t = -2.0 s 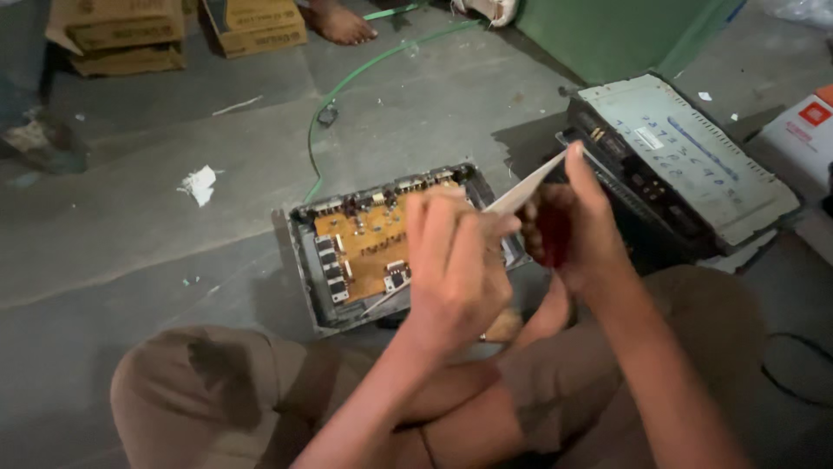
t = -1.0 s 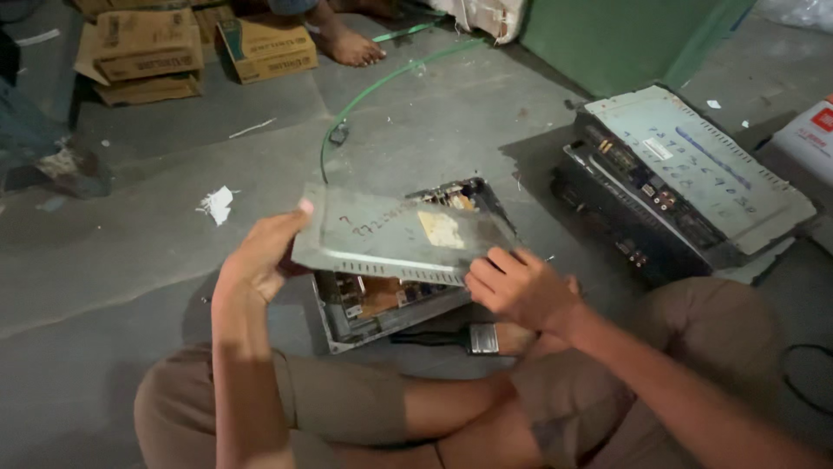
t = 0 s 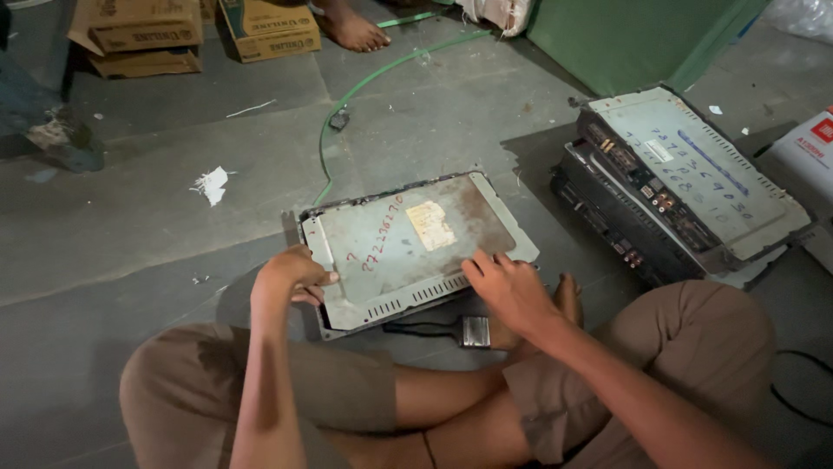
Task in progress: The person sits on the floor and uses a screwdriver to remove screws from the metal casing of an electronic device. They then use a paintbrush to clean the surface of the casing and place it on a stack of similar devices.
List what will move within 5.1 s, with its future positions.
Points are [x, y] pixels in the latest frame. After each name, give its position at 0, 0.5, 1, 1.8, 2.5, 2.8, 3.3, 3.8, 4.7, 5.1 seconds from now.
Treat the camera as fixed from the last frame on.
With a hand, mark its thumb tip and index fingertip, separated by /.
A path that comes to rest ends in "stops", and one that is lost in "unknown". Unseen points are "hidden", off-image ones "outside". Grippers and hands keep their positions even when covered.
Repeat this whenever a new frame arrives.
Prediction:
grey metal cover with red writing: [414, 248] [414, 221] [375, 184] [381, 210] [407, 254] stops
red-handled stubby screwdriver: hidden hidden hidden hidden hidden hidden hidden [526, 228] [544, 237] [544, 233]
left hand: [336, 276]/[322, 278] [314, 235]/[302, 257] [284, 190]/[302, 218] [280, 209]/[284, 237] [277, 213]/[279, 238] [285, 229]/[265, 243] [224, 220]/[216, 223] [187, 256]/[174, 256] [199, 226]/[188, 217] [496, 270]/[497, 260]
right hand: [492, 280]/[477, 268] [485, 232]/[481, 227] [467, 156]/[457, 153] [478, 208]/[470, 203] [446, 248]/[465, 234] [468, 183]/[467, 177] [446, 260]/[441, 240] [511, 210]/[499, 202] [535, 201]/[528, 214] [537, 243]/[531, 227]

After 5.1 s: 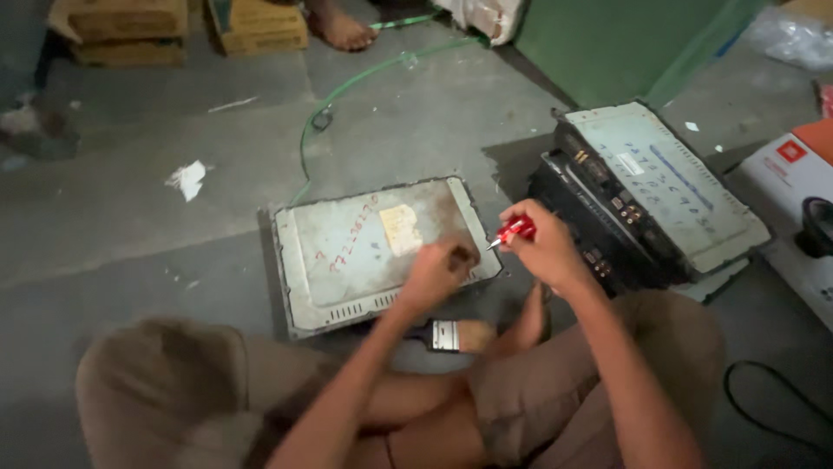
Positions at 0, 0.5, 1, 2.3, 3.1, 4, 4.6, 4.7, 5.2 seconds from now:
red-handled stubby screwdriver: [515, 231] [503, 239] [500, 247] [495, 255] hidden [501, 255] [495, 247] [484, 247] [486, 249]
left hand: [468, 264]/[470, 255] [468, 263]/[470, 258] [476, 275]/[479, 266] [464, 278]/[483, 267] [478, 267]/[480, 252] [485, 271]/[487, 248] [482, 273]/[477, 255] [475, 268]/[474, 253] [477, 265]/[471, 251]
right hand: [509, 239]/[504, 223] [496, 242]/[493, 232] [494, 254]/[491, 240] [492, 258]/[484, 248] [483, 253]/[495, 247] [494, 259]/[509, 252] [475, 249]/[500, 252] stops

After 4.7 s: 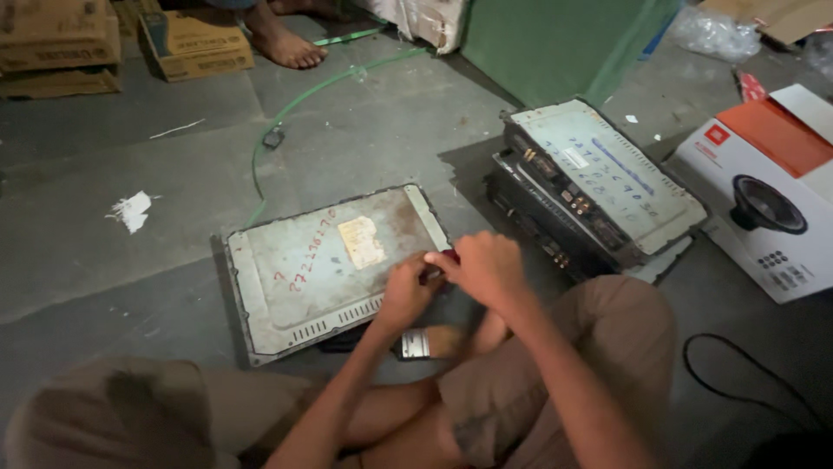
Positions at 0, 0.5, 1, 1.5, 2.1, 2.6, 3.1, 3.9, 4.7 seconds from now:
right hand: [436, 258]/[466, 261] [437, 263]/[462, 257] [442, 261]/[467, 261] [434, 268]/[453, 253] [453, 268]/[467, 257] [449, 272]/[447, 251] [438, 271]/[453, 256] [448, 273]/[453, 255] [442, 268]/[445, 251]

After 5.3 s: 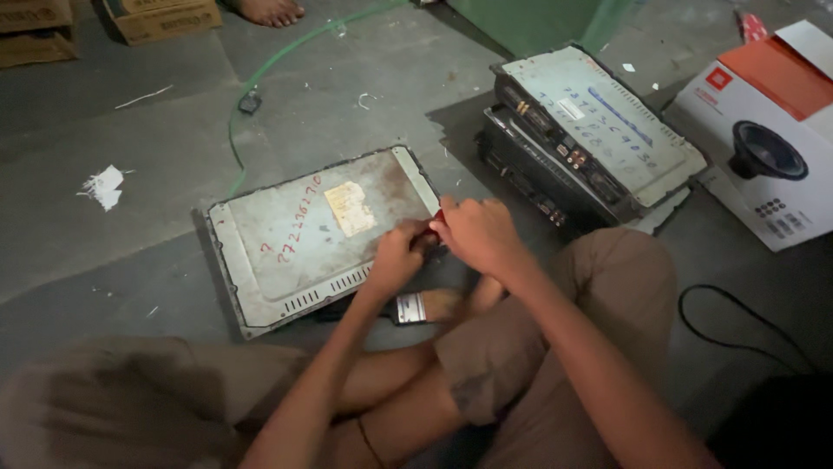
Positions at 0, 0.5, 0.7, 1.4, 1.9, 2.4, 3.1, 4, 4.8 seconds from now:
red-handled stubby screwdriver: [439, 220] [437, 223] [437, 223] [439, 222] [433, 227] [441, 224] [443, 229] [422, 218] [258, 234]
left hand: [430, 238]/[432, 226] [429, 238]/[431, 216] [431, 240]/[435, 220] [424, 239]/[436, 221] [428, 237]/[432, 223] [435, 243]/[435, 231] [263, 170]/[255, 166] [138, 245]/[135, 244] [244, 248]/[252, 249]
right hand: [432, 228]/[451, 218] [431, 236]/[441, 215] [434, 234]/[445, 219] [428, 234]/[440, 221] [432, 233]/[433, 211] [426, 229]/[453, 223] [447, 208]/[472, 223] [409, 208]/[430, 211] [264, 232]/[254, 213]

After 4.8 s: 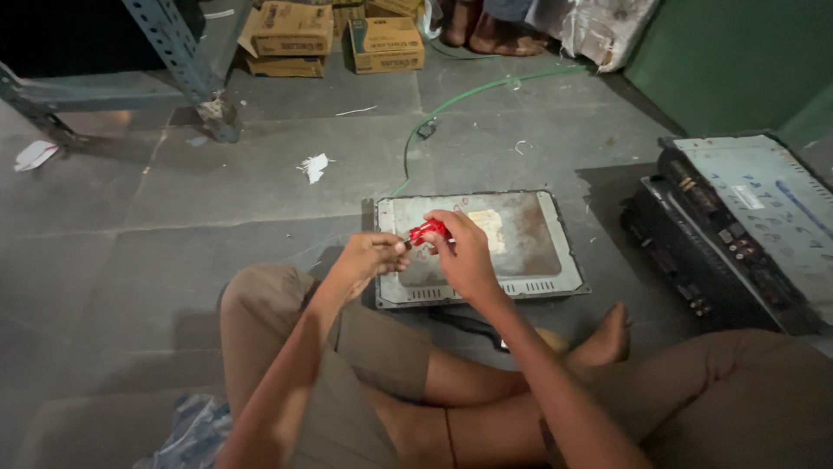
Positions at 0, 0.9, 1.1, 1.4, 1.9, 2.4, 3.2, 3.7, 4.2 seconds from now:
red-handled stubby screwdriver: [426, 233] [433, 238] [434, 241] [428, 243] [431, 244] [428, 253] [426, 268] [421, 273] [407, 276]
left hand: [400, 245]/[404, 248] [399, 247]/[406, 253] [401, 250]/[408, 257] [404, 253]/[411, 262] [405, 254]/[411, 260] [411, 275]/[413, 270] [409, 292]/[408, 264] [405, 289]/[404, 259] [405, 293]/[408, 274]
right hand: [431, 233]/[428, 217] [438, 236]/[433, 223] [438, 237]/[432, 224] [437, 240]/[429, 224] [438, 240]/[431, 224] [435, 248]/[424, 234] [429, 264]/[421, 251] [423, 269]/[417, 252] [403, 274]/[406, 262]

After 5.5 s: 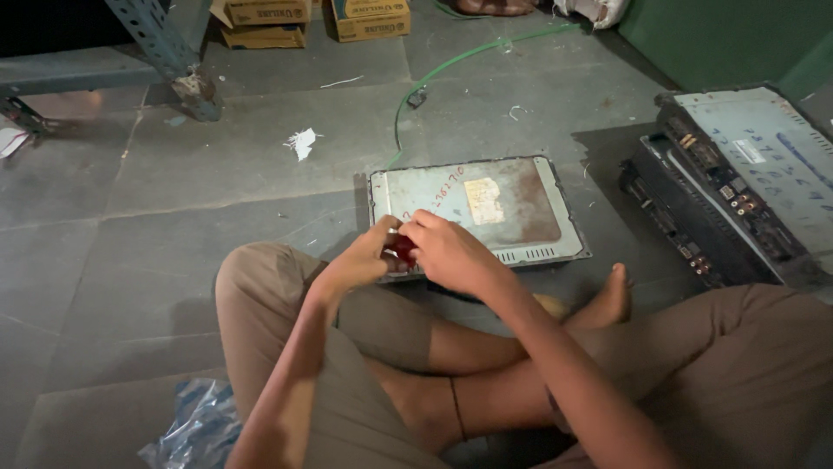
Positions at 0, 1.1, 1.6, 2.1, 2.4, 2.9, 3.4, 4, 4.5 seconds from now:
left hand: [404, 264]/[406, 232] [398, 264]/[406, 226] [404, 264]/[403, 223] [405, 264]/[406, 224] [401, 266]/[404, 228] [410, 270]/[404, 239] [398, 265]/[410, 231] [402, 262]/[407, 235] [294, 176]/[298, 166]
right hand: [407, 254]/[403, 237] [407, 248]/[397, 228] [403, 253]/[398, 235] [404, 254]/[407, 231] [411, 247]/[408, 232] [403, 254]/[409, 244] [393, 254]/[414, 242] [396, 258]/[406, 244] [389, 255]/[409, 244]

